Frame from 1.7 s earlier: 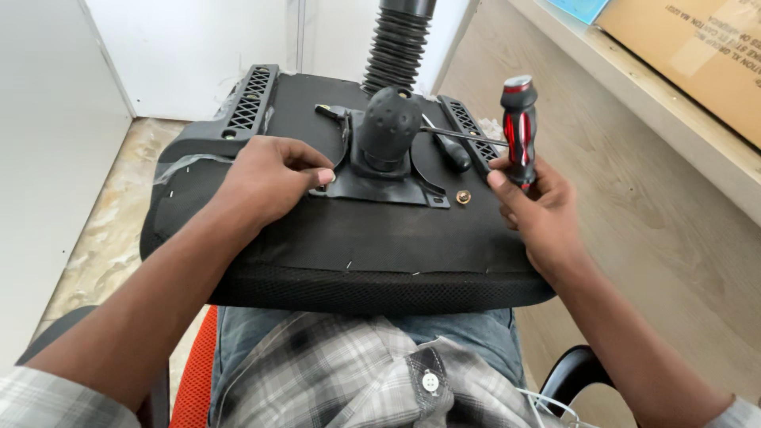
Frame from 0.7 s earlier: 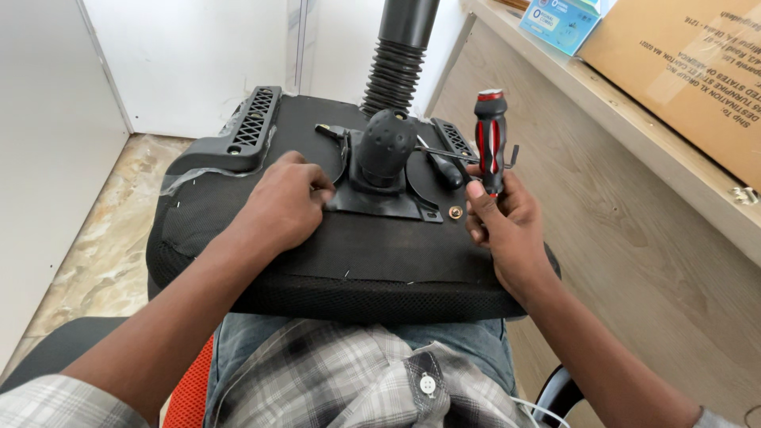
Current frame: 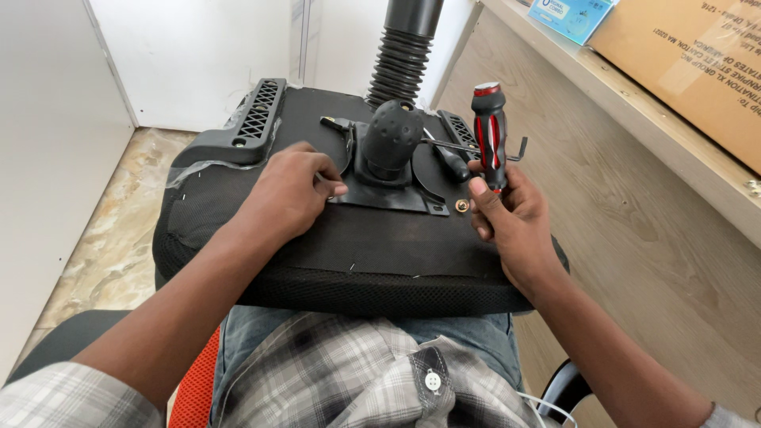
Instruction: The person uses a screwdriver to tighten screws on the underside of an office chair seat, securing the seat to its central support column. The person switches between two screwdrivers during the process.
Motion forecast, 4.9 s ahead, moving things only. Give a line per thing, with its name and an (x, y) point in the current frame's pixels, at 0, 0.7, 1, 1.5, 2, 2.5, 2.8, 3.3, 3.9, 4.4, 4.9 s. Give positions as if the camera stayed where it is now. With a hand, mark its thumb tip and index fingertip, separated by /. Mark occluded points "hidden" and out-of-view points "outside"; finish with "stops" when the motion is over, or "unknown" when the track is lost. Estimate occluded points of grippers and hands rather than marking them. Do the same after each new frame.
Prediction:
red and black screwdriver: (491, 147) (488, 149) (498, 146) (466, 119) (401, 83) (358, 84) (355, 83) (338, 73) (352, 75) (336, 72) (327, 68)
small metal screw: hidden (340, 197) (329, 194) (340, 193) (337, 194) (333, 191) stops
left hand: (342, 184)/(336, 178) (345, 191)/(332, 181) (332, 184)/(337, 179) (349, 184)/(335, 180) (337, 183)/(326, 166) (334, 183)/(323, 162) (332, 184)/(324, 161) (328, 156)/(321, 117) (379, 69)/(340, 36) (368, 67)/(342, 54) (348, 73)/(330, 61)
right hand: (474, 182)/(470, 170) (472, 184)/(469, 171) (479, 177)/(476, 163) (441, 156)/(447, 133) (338, 113)/(336, 114) (329, 129)/(337, 127) (332, 133)/(341, 131) (334, 146)/(329, 129) (327, 148)/(335, 142) (321, 148)/(330, 145) (324, 156)/(328, 151)

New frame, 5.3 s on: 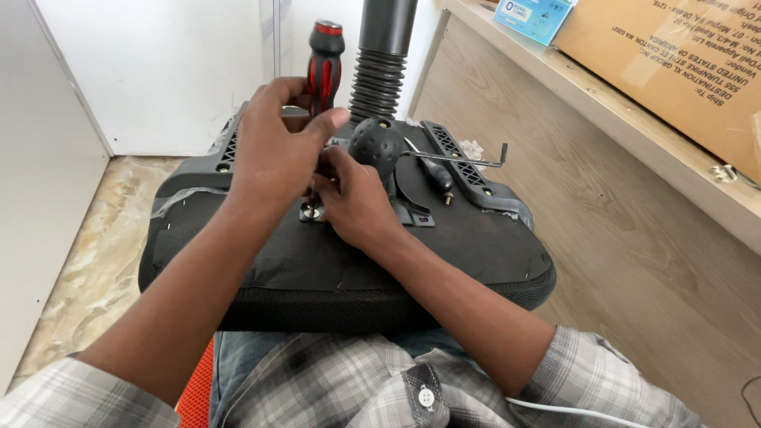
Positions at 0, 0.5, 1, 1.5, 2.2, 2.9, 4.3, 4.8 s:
red and black screwdriver: (321, 105) (319, 105) (323, 107) (315, 105) (312, 108) (326, 113) (319, 115) (299, 110)
left hand: (339, 116)/(312, 95) (335, 128)/(313, 107) (322, 112)/(310, 87) (324, 116)/(315, 94) (334, 139)/(309, 110) (343, 135)/(317, 104) (345, 131)/(320, 109) (316, 128)/(296, 106)

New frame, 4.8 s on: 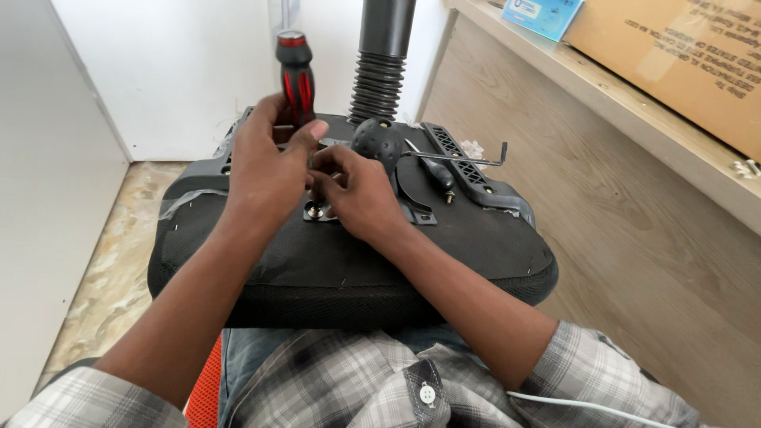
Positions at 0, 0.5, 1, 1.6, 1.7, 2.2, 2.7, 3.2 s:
red and black screwdriver: (301, 112) (311, 112) (305, 111) (316, 118) (314, 114) (311, 113) (313, 110) (322, 116)
left hand: (316, 128)/(297, 108) (310, 119)/(306, 101) (324, 117)/(300, 96) (332, 131)/(306, 103) (319, 123)/(308, 97) (309, 120)/(306, 92) (325, 129)/(307, 110) (323, 129)/(311, 110)

